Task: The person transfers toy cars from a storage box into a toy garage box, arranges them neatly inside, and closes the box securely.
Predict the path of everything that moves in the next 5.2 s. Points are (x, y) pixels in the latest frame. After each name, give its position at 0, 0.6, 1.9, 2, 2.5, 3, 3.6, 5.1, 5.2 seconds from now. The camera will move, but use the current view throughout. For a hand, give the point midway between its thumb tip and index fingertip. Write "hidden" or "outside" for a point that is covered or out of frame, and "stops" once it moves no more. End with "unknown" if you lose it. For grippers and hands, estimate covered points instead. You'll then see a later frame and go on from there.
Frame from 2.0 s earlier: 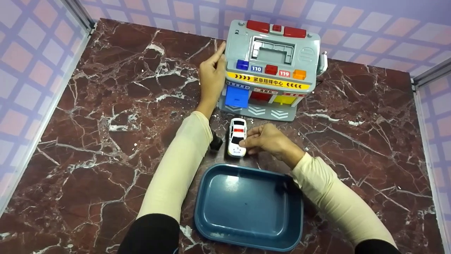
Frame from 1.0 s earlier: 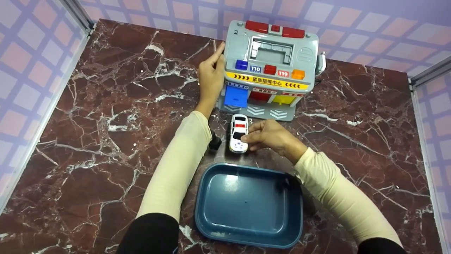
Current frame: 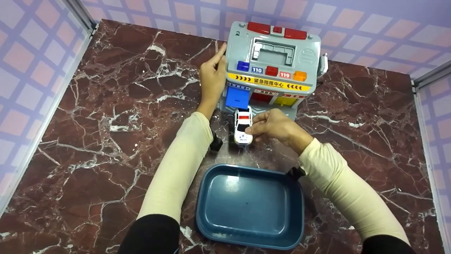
white toy police car: (243, 126) (242, 122) (237, 117) (237, 117) (235, 116) (235, 116) (234, 117) (235, 112) (235, 112)
right hand: (245, 126) (244, 122) (239, 116) (239, 115) (236, 115) (236, 113) (235, 113) (240, 102) (240, 102)

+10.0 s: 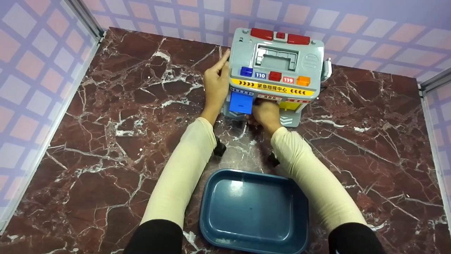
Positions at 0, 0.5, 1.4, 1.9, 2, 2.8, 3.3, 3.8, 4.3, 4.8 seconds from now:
right hand: (247, 104) (247, 113) (244, 78) (243, 80) (244, 80) (247, 78) (249, 78) (249, 77) (249, 77) (252, 74)

